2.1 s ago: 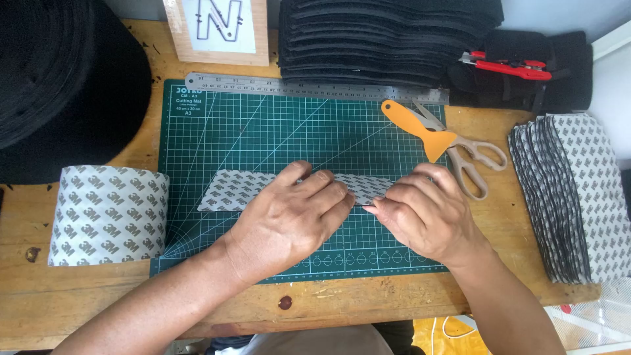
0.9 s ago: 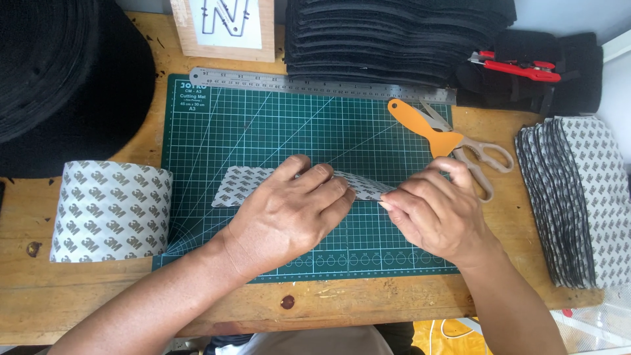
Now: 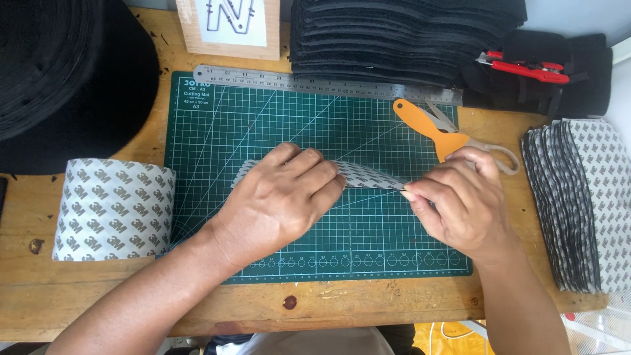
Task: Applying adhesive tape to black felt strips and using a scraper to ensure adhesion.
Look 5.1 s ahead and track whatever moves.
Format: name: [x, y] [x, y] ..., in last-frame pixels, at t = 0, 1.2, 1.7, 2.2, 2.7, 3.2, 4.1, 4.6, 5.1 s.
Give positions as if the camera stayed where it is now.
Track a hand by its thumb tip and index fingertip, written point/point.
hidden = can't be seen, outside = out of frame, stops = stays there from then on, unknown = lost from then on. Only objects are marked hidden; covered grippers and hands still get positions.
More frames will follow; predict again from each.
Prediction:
black felt strip with white 3M tape backing: [347, 176] [352, 180] [352, 181] [348, 181] [349, 182] [352, 182] [358, 177] [365, 173] [367, 169]
left hand: [335, 173]/[339, 179] [349, 190]/[343, 204] [345, 184]/[341, 196] [344, 189]/[356, 190] [350, 190]/[348, 199] [347, 188]/[350, 190] [342, 183]/[344, 189] [335, 174]/[344, 172] [330, 174]/[332, 180]
right hand: [405, 188]/[415, 187] [366, 192]/[366, 202] [369, 194]/[379, 195] [373, 193]/[379, 198] [371, 196]/[378, 198] [375, 190]/[382, 197] [384, 188]/[394, 193] [389, 184]/[401, 188] [396, 178]/[407, 184]

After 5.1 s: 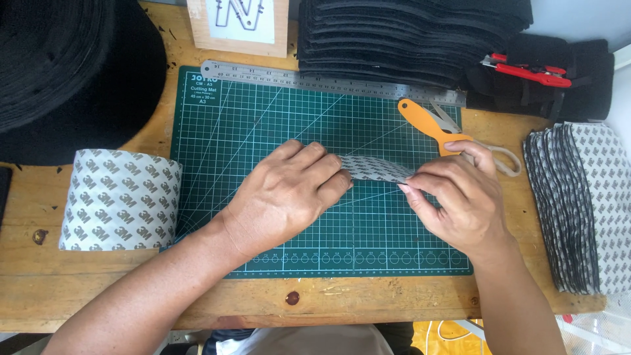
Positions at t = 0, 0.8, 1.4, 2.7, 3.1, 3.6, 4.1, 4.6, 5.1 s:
black felt strip with white 3M tape backing: [375, 168] [384, 159] [361, 189] [357, 193] [356, 190] [357, 190] [352, 190] [355, 195] [349, 208]
orange plastic scraper: [434, 128] [434, 128] [434, 128] [366, 206] [335, 215] [366, 237] [420, 258] [361, 192] [351, 187]
left hand: [339, 171]/[340, 178] [323, 137]/[324, 115] [297, 160]/[304, 161] [255, 211]/[292, 192] [264, 213]/[289, 190] [264, 214]/[289, 191] [264, 212]/[288, 191] [285, 210]/[295, 180] [292, 207]/[288, 184]
right hand: [402, 178]/[414, 184] [446, 161]/[458, 133] [442, 147]/[447, 133] [355, 209]/[356, 196] [335, 229]/[322, 211] [366, 235]/[344, 228] [416, 259]/[397, 250] [353, 199]/[347, 191] [354, 191]/[336, 188]

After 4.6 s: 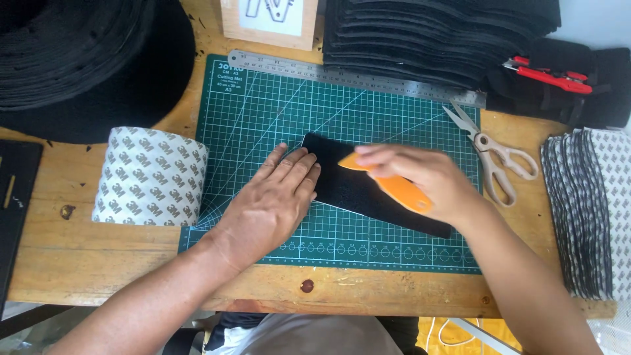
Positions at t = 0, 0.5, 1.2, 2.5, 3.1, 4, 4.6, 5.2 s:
black felt strip with white 3M tape backing: [379, 186] [371, 200] [367, 200] [370, 198] [355, 210] [331, 156] [334, 157] [346, 181]
orange plastic scraper: [387, 181] [377, 178] [453, 236] [361, 147] [360, 104] [379, 249] [438, 156] [441, 152]
left hand: [309, 198]/[320, 169] [314, 196]/[310, 173] [333, 202]/[313, 167] [339, 221]/[327, 203] [350, 234]/[318, 195] [321, 167]/[316, 147] [345, 257]/[342, 197] [263, 168]/[288, 161]
right hand: [376, 190]/[372, 182] [376, 183]/[359, 178] [450, 246]/[428, 228] [354, 163]/[360, 162] [343, 123]/[351, 128] [391, 243]/[367, 239] [439, 173]/[457, 138] [411, 205]/[415, 175]

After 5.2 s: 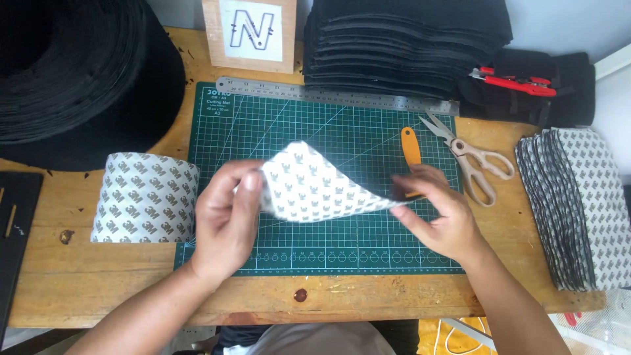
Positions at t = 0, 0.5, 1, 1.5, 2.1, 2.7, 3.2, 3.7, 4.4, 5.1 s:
black felt strip with white 3M tape backing: [330, 190] [355, 178] [374, 189] [388, 192] [447, 212] outside [617, 206] [608, 202] [608, 202] hidden
left hand: [250, 182]/[273, 174] [266, 158]/[285, 146] [297, 173]/[300, 154] [316, 172]/[320, 154] [401, 174]/[406, 161] [450, 179]/[453, 163] [428, 227]/[448, 219] [411, 242]/[418, 240] [333, 271]/[339, 252] [146, 217]/[124, 175]
right hand: [394, 210]/[395, 181] [422, 203]/[416, 179] [444, 219]/[442, 202] [446, 224]/[446, 203] [482, 236]/[482, 213] outside outside outside [576, 206]/[624, 184] [353, 191]/[352, 172]

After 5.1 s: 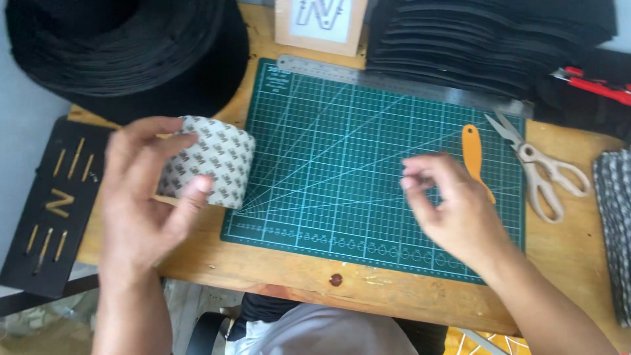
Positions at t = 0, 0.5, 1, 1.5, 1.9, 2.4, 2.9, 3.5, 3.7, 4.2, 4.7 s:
roll of white 3M adhesive tape: [205, 162] [194, 159] [190, 157] [194, 156] [188, 155] [190, 153] [188, 153] [188, 153] [188, 153] [197, 158] [192, 161]
left hand: [209, 180]/[193, 138] [184, 173]/[167, 137] [139, 160]/[137, 133] [168, 169]/[133, 127] [131, 158]/[132, 126] [124, 157]/[132, 126] [113, 157]/[132, 127] [113, 158]/[131, 129] [111, 158]/[132, 128] [126, 159]/[142, 126] [171, 169]/[148, 132]
right hand: [406, 185]/[407, 165] [275, 178]/[273, 180] [236, 167]/[242, 149] [234, 166]/[239, 146] [228, 164]/[229, 143] [219, 198]/[222, 146] [214, 180]/[231, 107] [229, 167]/[227, 116] [231, 167]/[226, 120] [238, 148]/[234, 135] [243, 151]/[235, 139]

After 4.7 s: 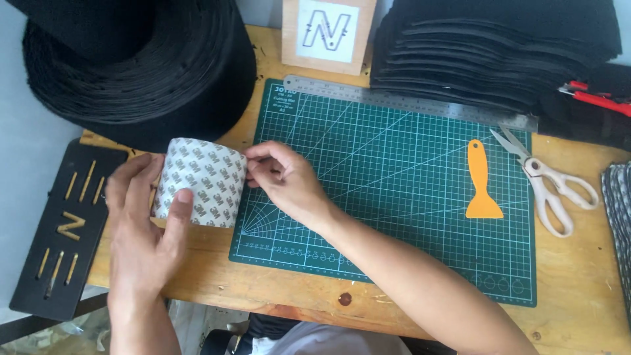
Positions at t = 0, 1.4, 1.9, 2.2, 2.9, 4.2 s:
roll of white 3M adhesive tape: [201, 182] [305, 178] [327, 175] [328, 173] [332, 176] [344, 189]
left hand: [184, 197]/[161, 160] [325, 195]/[287, 132] [355, 187]/[338, 124] [351, 184]/[334, 122] [347, 187]/[342, 126] [349, 196]/[356, 142]
right hand: [252, 172]/[244, 162] [333, 232]/[339, 141] [354, 228]/[364, 179] [359, 224]/[364, 184] [354, 227]/[363, 213] [384, 195]/[385, 167]

